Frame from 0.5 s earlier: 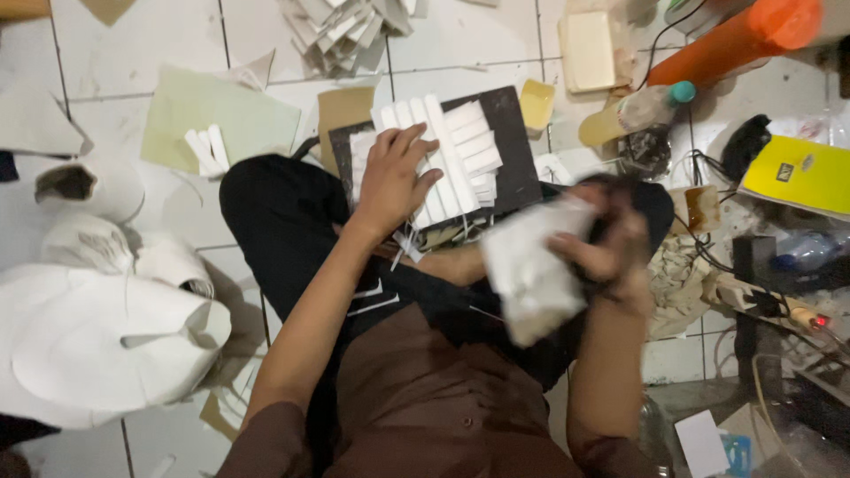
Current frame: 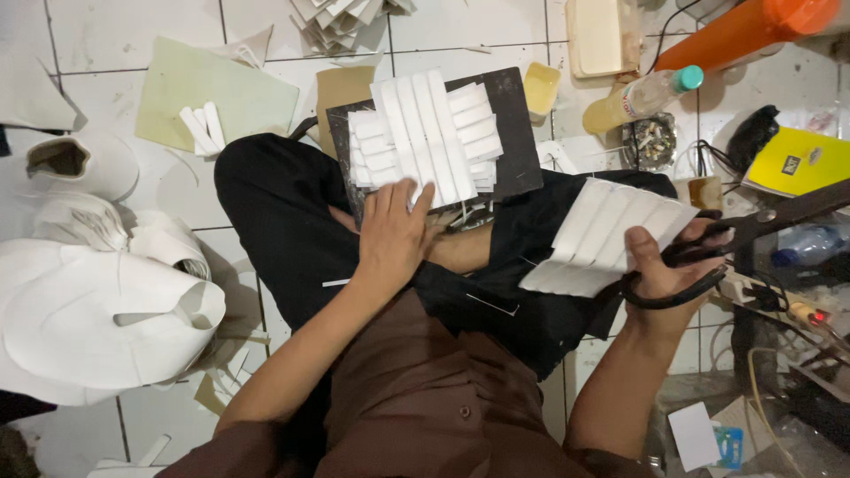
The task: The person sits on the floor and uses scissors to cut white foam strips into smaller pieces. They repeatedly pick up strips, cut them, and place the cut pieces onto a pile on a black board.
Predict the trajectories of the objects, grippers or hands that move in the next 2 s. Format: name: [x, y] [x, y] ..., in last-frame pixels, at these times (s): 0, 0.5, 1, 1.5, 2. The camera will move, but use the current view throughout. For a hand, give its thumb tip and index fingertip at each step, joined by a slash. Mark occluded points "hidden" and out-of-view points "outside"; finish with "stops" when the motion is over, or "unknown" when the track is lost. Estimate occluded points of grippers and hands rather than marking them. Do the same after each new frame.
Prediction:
large black scissors: [737, 234] [705, 215] [623, 173] [614, 166] [562, 194]
white sheet of foam strips: [607, 239] [576, 219] [471, 263] [425, 251] [461, 159]
left hand: [435, 222]/[427, 186] [433, 293]/[415, 272] [459, 246]/[460, 234] [398, 219]/[414, 198] [440, 207]/[430, 174]
right hand: [636, 230]/[686, 235] [623, 206]/[655, 220] [536, 195]/[573, 201] [525, 205]/[563, 200] [476, 237]/[503, 226]

